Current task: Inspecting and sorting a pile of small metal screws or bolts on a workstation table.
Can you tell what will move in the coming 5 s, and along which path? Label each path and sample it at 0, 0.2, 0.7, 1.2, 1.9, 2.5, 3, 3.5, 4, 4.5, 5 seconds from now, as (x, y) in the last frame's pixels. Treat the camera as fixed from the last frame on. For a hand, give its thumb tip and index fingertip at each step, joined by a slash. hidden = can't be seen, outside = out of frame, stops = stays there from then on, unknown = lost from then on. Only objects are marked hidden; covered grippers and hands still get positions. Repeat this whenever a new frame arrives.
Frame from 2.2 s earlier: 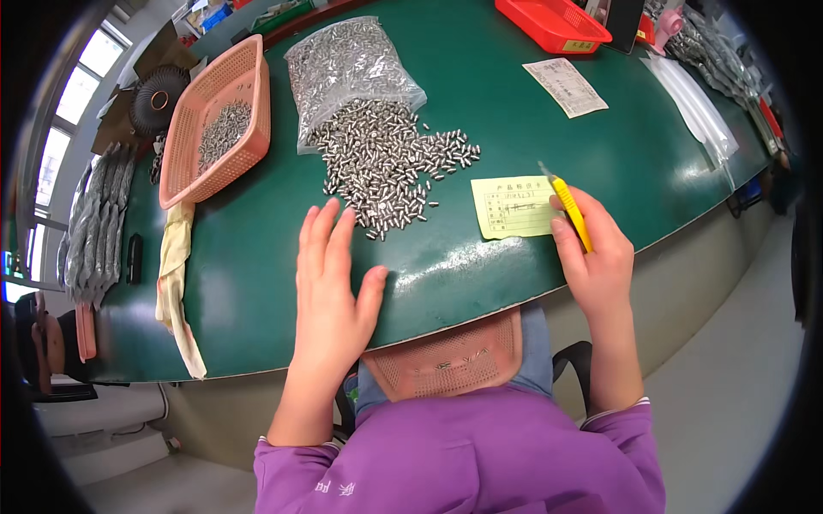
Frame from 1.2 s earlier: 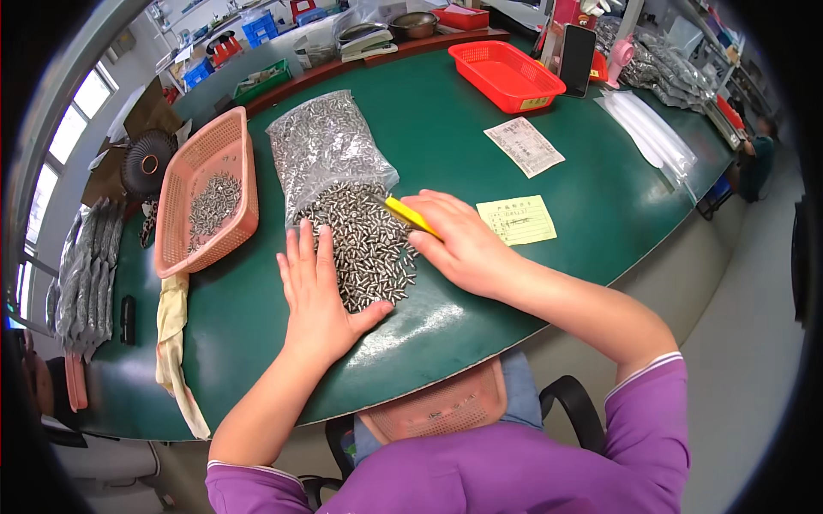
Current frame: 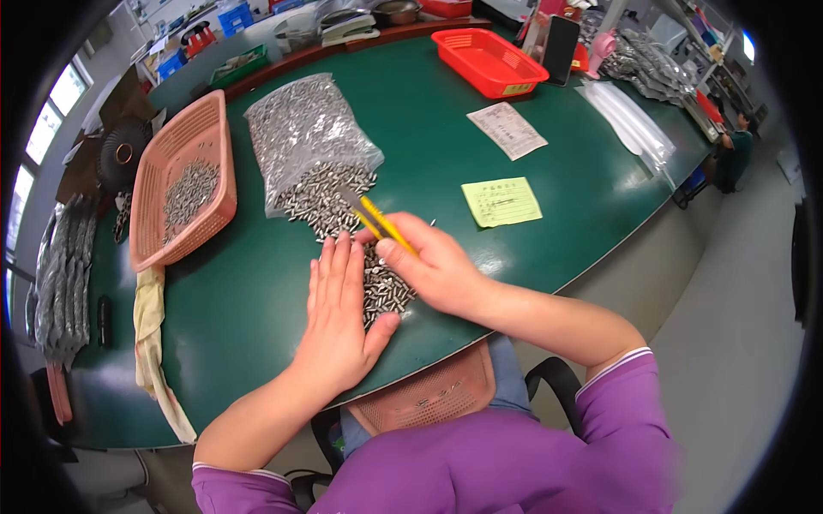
yellow utility knife: (379, 222) (400, 203) (418, 169) (356, 234) (414, 181) (410, 181) (420, 176) stops
pile of small metal screws: (383, 276) (371, 267) (382, 268) (376, 284) (360, 269) stops
left hand: (392, 316)/(353, 242) (345, 276)/(312, 220) (377, 300)/(372, 240) (356, 282)/(331, 231) (291, 245)/(292, 202) (266, 238)/(283, 200) unknown
right hand: (377, 245)/(362, 233) (395, 214)/(374, 209) (411, 177)/(396, 174) (364, 257)/(350, 226) (410, 184)/(383, 180) (407, 182)/(378, 179) (418, 174)/(388, 174) stops

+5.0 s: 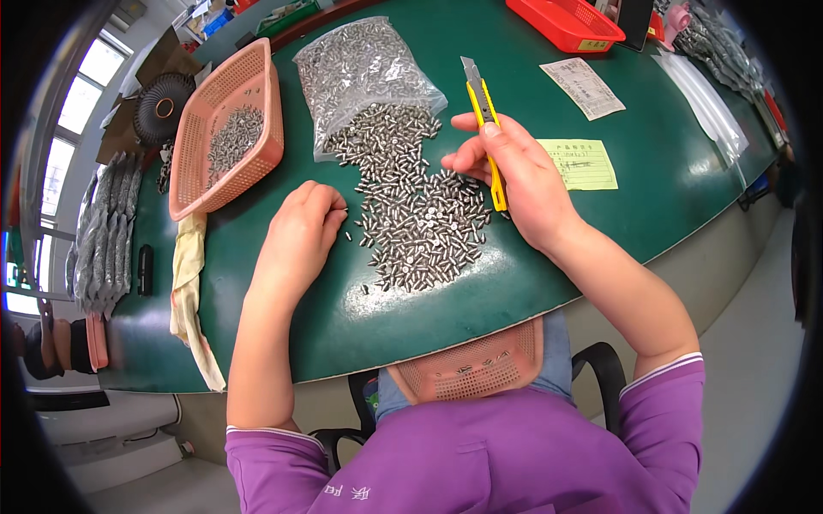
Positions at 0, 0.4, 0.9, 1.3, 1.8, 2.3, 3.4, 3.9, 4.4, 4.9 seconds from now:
yellow utility knife: (487, 125) (483, 125) (485, 120) (482, 119) (486, 122) (505, 176) (475, 327) (474, 330) (486, 330) (480, 326)
left hand: (337, 214)/(334, 205) (331, 236)/(336, 221) (343, 241)/(342, 228) (339, 227)/(335, 220) (353, 298)/(345, 291) (389, 327)/(381, 325) (429, 321)/(427, 318) (432, 322)/(428, 321) (420, 325)/(417, 318) (417, 307)/(418, 300)
right hand: (485, 121)/(451, 121) (480, 122)/(447, 123) (487, 114)/(449, 114) (480, 114)/(443, 114) (484, 112)/(452, 113) (506, 202)/(508, 174) (506, 368)/(482, 319) (504, 368)/(476, 322) (510, 362)/(487, 317) (507, 359)/(483, 313)

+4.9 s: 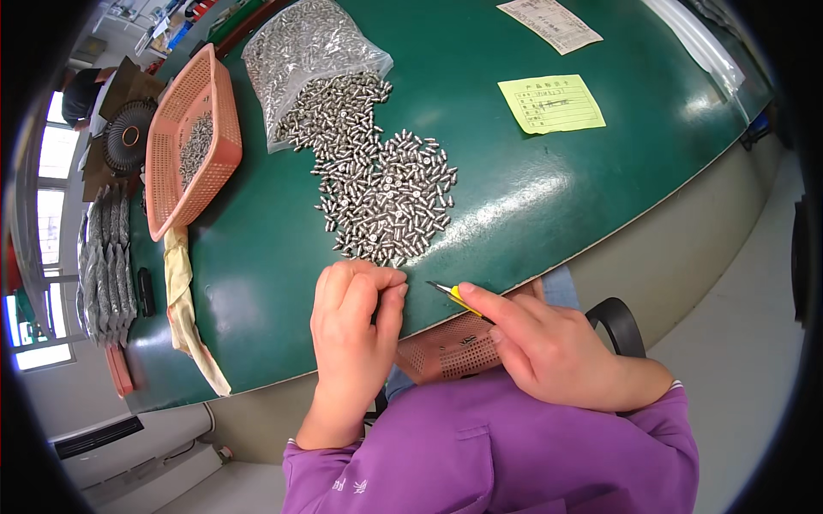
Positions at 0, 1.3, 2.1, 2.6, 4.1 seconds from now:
small metal screw: (405, 283) (412, 287) (419, 283) (432, 319) hidden
left hand: (397, 287)/(394, 280) (405, 295)/(397, 284) (408, 293)/(406, 290) (411, 307)/(407, 304) (408, 296)/(402, 292)

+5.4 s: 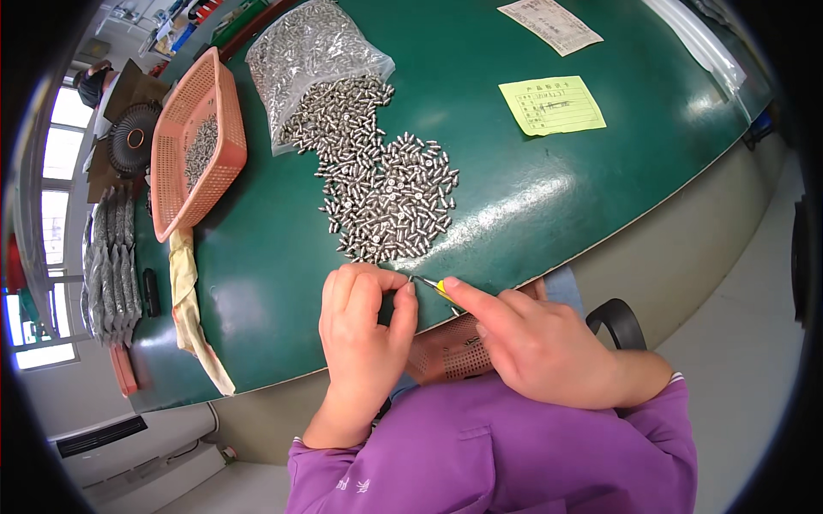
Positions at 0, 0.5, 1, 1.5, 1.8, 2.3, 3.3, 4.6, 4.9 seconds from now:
yellow utility knife: (447, 290) (446, 290) (468, 288) (463, 287) (457, 286) (454, 284) (463, 281) (453, 286) (468, 288)
small metal screw: (410, 279) (414, 280) (451, 327) hidden hidden hidden hidden hidden hidden
small metal screw: hidden hidden hidden hidden hidden hidden (413, 255) (422, 271) (442, 308)
left hand: (403, 289)/(395, 289) (405, 288)/(397, 290) (418, 307)/(415, 297) (408, 276)/(404, 274) (413, 281)/(405, 282) (408, 277)/(402, 283) (405, 265)/(402, 258) (414, 277)/(402, 287) (425, 304)/(414, 297)
right hand: (488, 330)/(451, 282) (488, 332)/(448, 282) (500, 323)/(469, 277) (499, 326)/(467, 276) (491, 328)/(461, 278) (497, 327)/(458, 280) (497, 323)/(470, 271) (489, 342)/(462, 282) (497, 329)/(471, 274)

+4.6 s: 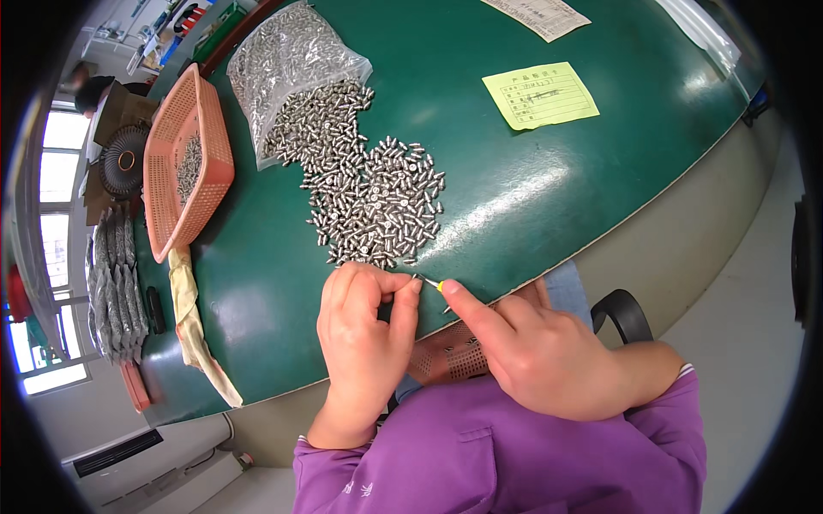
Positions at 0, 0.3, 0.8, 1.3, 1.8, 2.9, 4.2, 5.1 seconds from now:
yellow utility knife: (447, 290) (462, 292) (455, 281) (452, 282) (470, 282) (457, 284) (451, 293) (447, 296)
small metal screw: (415, 276) (437, 313) hidden hidden hidden hidden hidden hidden
small metal screw: hidden hidden (418, 269) (418, 270) (447, 315) (447, 315) hidden hidden
left hand: (408, 282)/(396, 294) (420, 310)/(408, 304) (406, 278)/(400, 281) (408, 279)/(398, 284) (407, 281)/(398, 276) (413, 280)/(408, 282) (404, 293)/(398, 294) (406, 293)/(398, 296)
right hand: (487, 345)/(455, 286) (496, 331)/(464, 278) (492, 325)/(461, 274) (495, 325)/(457, 277) (504, 321)/(473, 269) (499, 328)/(461, 279) (490, 332)/(454, 286) (494, 333)/(453, 291)

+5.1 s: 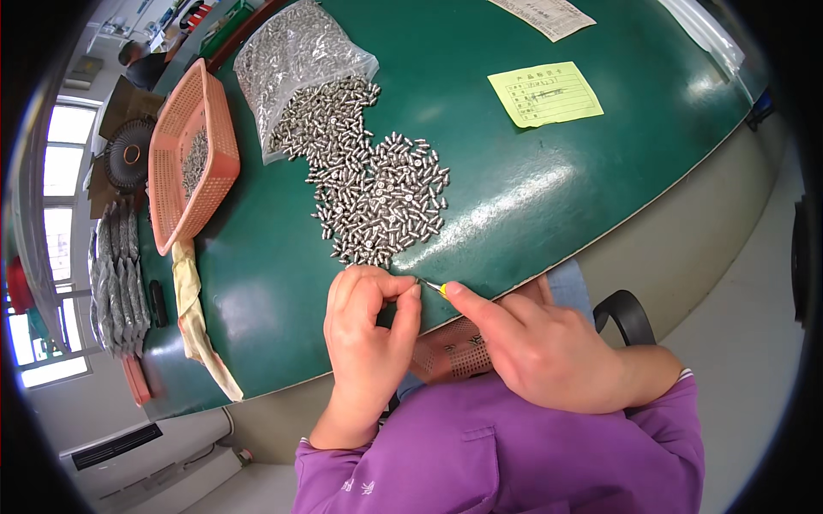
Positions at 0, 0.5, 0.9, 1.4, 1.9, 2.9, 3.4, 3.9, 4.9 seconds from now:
small metal screw: (418, 280) (436, 316) hidden hidden hidden hidden hidden hidden hidden
small metal screw: hidden hidden (406, 273) (415, 280) (417, 282) (394, 295) (378, 288) (403, 292) hidden
left hand: (409, 290)/(401, 293) (418, 307)/(414, 299) (394, 281)/(390, 273) (404, 286)/(397, 281) (409, 290)/(399, 290) (394, 297)/(389, 289) (375, 291)/(374, 284) (394, 295)/(383, 296) (392, 286)/(383, 285)
right hand: (497, 331)/(456, 288) (494, 326)/(459, 281) (493, 327)/(458, 278) (496, 328)/(462, 278) (493, 339)/(454, 288) (497, 325)/(464, 278) (491, 323)/(463, 272) (497, 325)/(465, 275) (494, 332)/(452, 288)

